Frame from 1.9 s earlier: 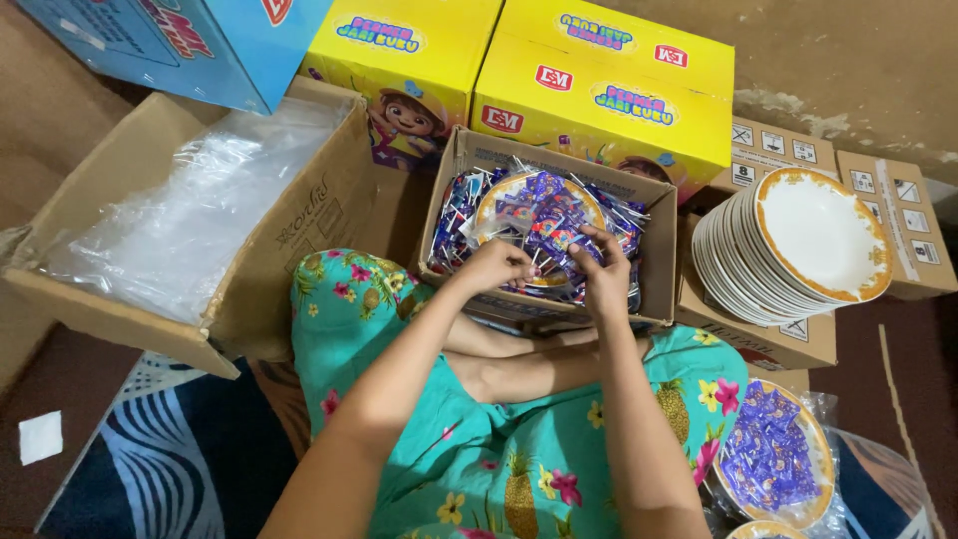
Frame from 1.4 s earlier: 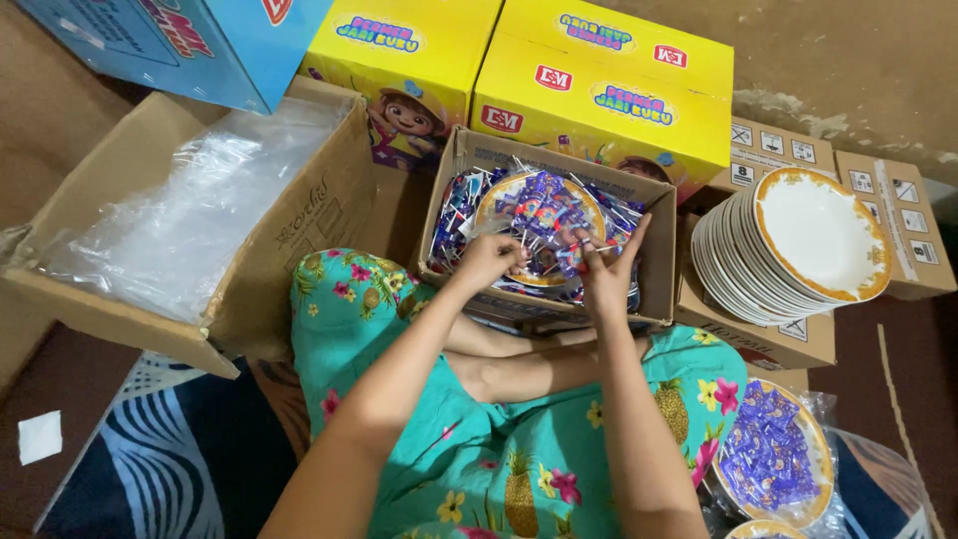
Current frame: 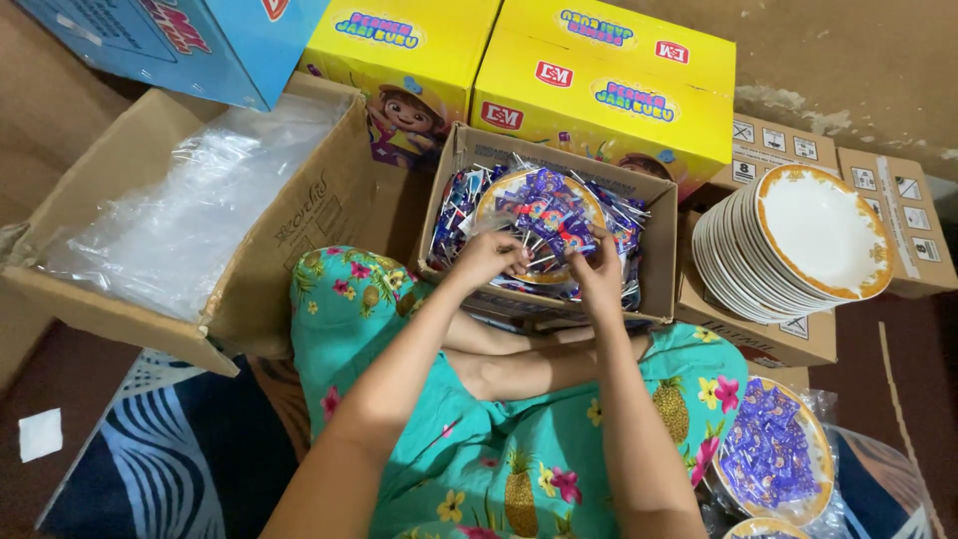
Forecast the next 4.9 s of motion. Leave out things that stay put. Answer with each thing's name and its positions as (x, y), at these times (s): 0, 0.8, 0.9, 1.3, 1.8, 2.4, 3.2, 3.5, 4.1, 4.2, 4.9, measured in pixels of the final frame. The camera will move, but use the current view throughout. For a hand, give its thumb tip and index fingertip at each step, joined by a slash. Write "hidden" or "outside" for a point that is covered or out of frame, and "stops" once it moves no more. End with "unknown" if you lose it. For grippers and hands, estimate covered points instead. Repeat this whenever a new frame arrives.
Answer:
bunch of purple and red lollipops: (555, 226) (538, 254) (522, 250) (526, 256) (533, 246) (545, 229) hidden hidden hidden hidden hidden
bunch of purple-wrapped lollipops: hidden hidden hidden hidden hidden hidden hidden hidden (620, 253) (628, 248) (638, 237)
left hand: (526, 254)/(529, 252) (510, 264)/(511, 266) (490, 260)/(490, 260) (494, 268)/(494, 268) (516, 238)/(516, 243) (536, 236)/(524, 250) (462, 248)/(455, 246) (468, 265)/(459, 254) (468, 271)/(471, 267) (471, 267)/(473, 265) (481, 220)/(483, 213)
right hand: (570, 251)/(586, 230) (615, 239)/(613, 231) (621, 237)/(615, 230) (624, 239)/(611, 232) (620, 239)/(608, 232) (620, 240)/(605, 234) (609, 269)/(613, 259) (602, 291)/(605, 259) (624, 268)/(641, 262) (640, 259)/(648, 262) (647, 250)/(648, 253)

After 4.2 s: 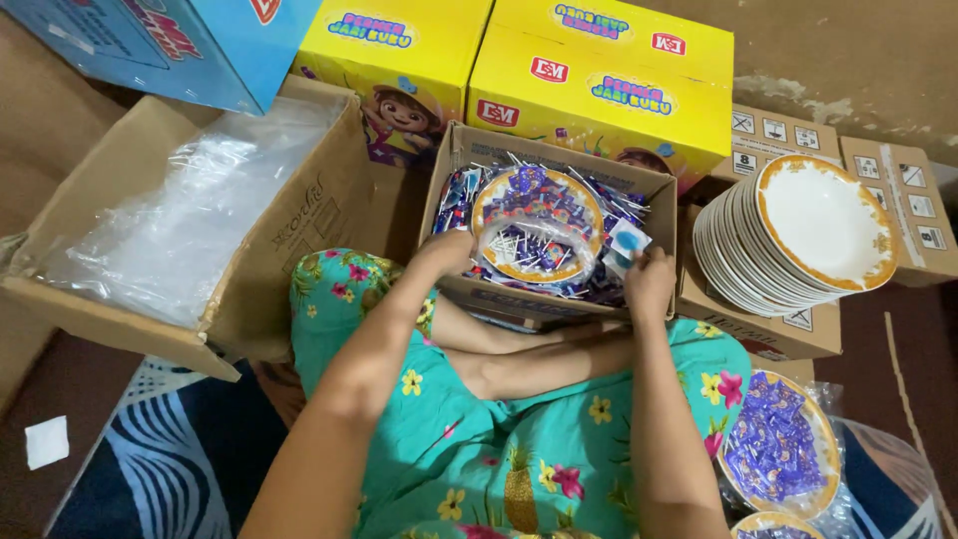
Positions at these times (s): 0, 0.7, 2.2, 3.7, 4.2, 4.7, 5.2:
bunch of purple-wrapped lollipops: (627, 243) (636, 232) (629, 228) (640, 238) (542, 223) (545, 211) (546, 199)
left hand: (470, 265)/(471, 263) (477, 218)/(480, 211) (480, 229)/(479, 228) (458, 201)/(477, 212) (496, 244)/(509, 241) (492, 229)/(498, 228) (521, 237)/(527, 241)
right hand: (640, 253)/(647, 256) (646, 244)/(647, 248) (635, 241)/(637, 250) (637, 238)/(653, 229) (546, 228)/(549, 219) (556, 213)/(562, 210) (563, 206)/(576, 208)

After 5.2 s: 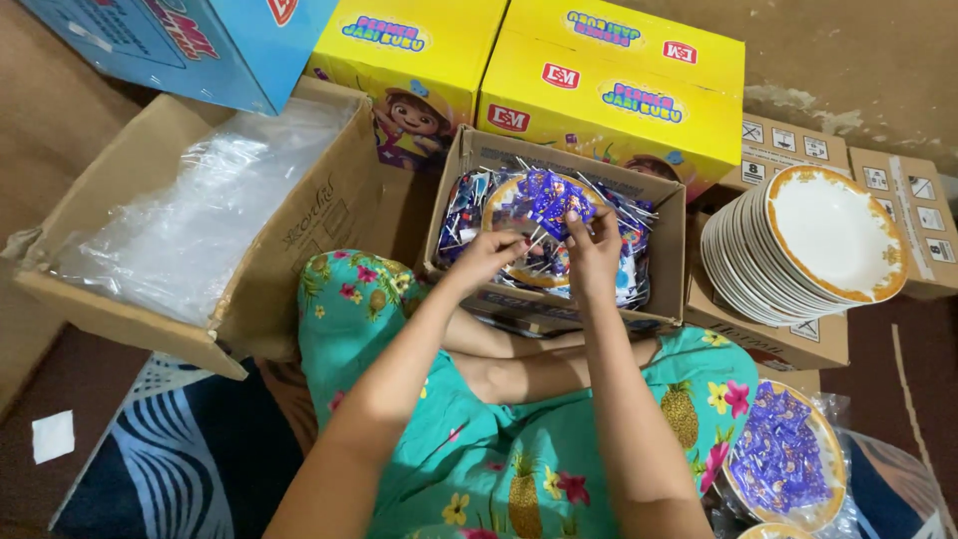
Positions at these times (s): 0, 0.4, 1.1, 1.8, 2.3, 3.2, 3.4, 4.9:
bunch of purple-wrapped lollipops: (555, 207) (551, 206) (537, 200) (516, 150) (540, 204) (540, 206) (542, 205) (558, 276)
left hand: (530, 243)/(535, 248) (531, 255)/(535, 248) (519, 241)/(519, 234) (518, 199)/(520, 194) (515, 234)/(516, 228) (515, 241)/(517, 239) (519, 244)/(521, 240) (530, 284)/(525, 285)
right hand: (572, 214)/(585, 216) (570, 217)/(586, 224) (566, 213)/(569, 207) (503, 267)/(509, 266) (561, 257)/(549, 225) (561, 235)/(569, 219) (563, 237)/(568, 220) (643, 255)/(653, 244)

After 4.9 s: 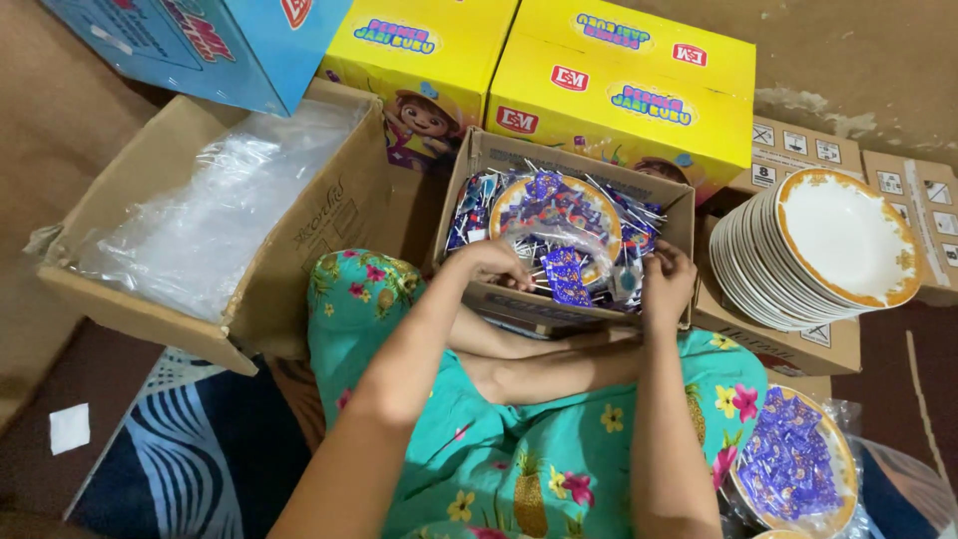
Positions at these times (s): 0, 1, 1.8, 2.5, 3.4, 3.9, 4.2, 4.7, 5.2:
clear plastic bag: (555, 232) (555, 232) (555, 232) (557, 239) (551, 240) (553, 242) (552, 245) stops
bunch of purple-wrapped lollipops: (564, 277) (562, 257) (565, 257) hidden hidden hidden hidden hidden hidden
left hand: (536, 285)/(532, 285) (540, 248)/(542, 256) (564, 293)/(562, 286) (502, 230)/(510, 230) (496, 272)/(495, 261) (499, 251)/(495, 251) (493, 256)/(488, 250) (502, 254)/(502, 242) (491, 248)/(487, 248)
right hand: (650, 257)/(660, 246) (652, 258)/(661, 246) (626, 264)/(627, 254) (613, 272)/(609, 257) (586, 292)/(597, 277) (616, 272)/(626, 266) (609, 274)/(614, 265) (610, 272)/(610, 267) (605, 280)/(608, 278)

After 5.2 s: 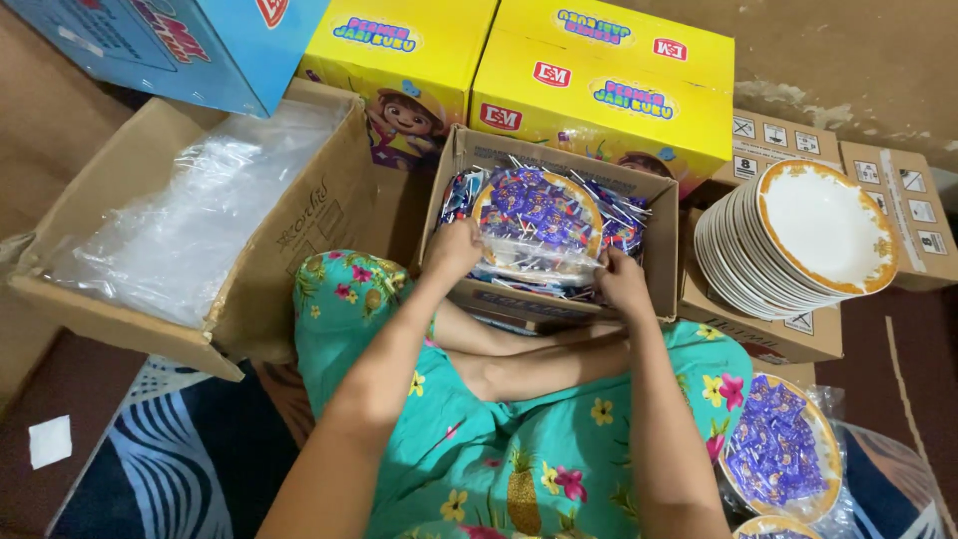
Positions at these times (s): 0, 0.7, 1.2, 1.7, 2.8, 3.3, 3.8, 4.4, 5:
gold-rimmed plate of lollipops: (537, 226) (537, 226) (539, 224) (544, 222) (500, 146) (498, 145) (508, 142) (446, 117) (450, 123)
clear plastic bag: (537, 246) (541, 244) (547, 246) (555, 247) (536, 181) (534, 181) (553, 181) (498, 157) (500, 164)
left hand: (479, 245)/(475, 244) (485, 237)/(482, 232) (492, 213)/(482, 222) (499, 227)/(488, 212) (452, 188)/(435, 185) (462, 189)/(443, 183) (481, 189)/(461, 187) (435, 172)/(402, 163) (438, 179)/(401, 167)
right hand: (593, 274)/(596, 271) (603, 264)/(614, 256) (608, 261)/(611, 253) (619, 262)/(621, 254) (637, 244)/(642, 237) (651, 244)/(666, 251) (525, 240)/(535, 229) (568, 255)/(562, 243) (547, 257)/(560, 259)

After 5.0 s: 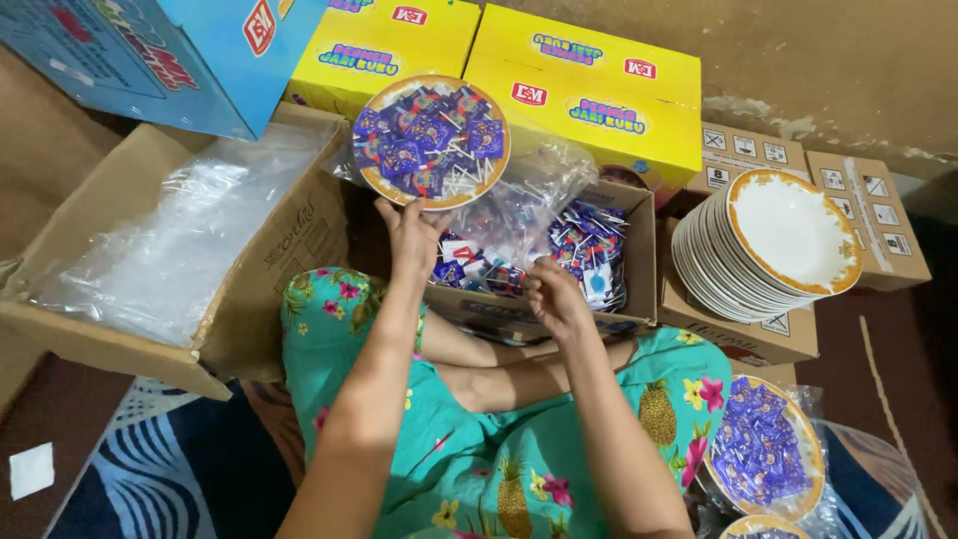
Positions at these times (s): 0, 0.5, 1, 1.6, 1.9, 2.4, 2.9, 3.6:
gold-rimmed plate of lollipops: (431, 142) (435, 144) (441, 145) (425, 148) (421, 147) (437, 154) (444, 164) (456, 167)
clear plastic bag: (479, 180) (483, 180) (486, 180) (479, 187) (478, 191) (489, 206) (493, 219) (485, 229)
left hand: (421, 195)/(385, 185) (422, 196)/(389, 184) (430, 200)/(390, 192) (414, 202)/(376, 189) (409, 202)/(377, 191) (414, 207)/(384, 193) (406, 212)/(387, 200) (407, 212)/(393, 199)
right hand: (528, 267)/(541, 268) (539, 281)/(550, 286) (524, 254)/(531, 265) (547, 271)/(549, 275) (526, 305)/(526, 302) (604, 251)/(603, 245) (621, 219)/(625, 212) (608, 229)/(588, 234)

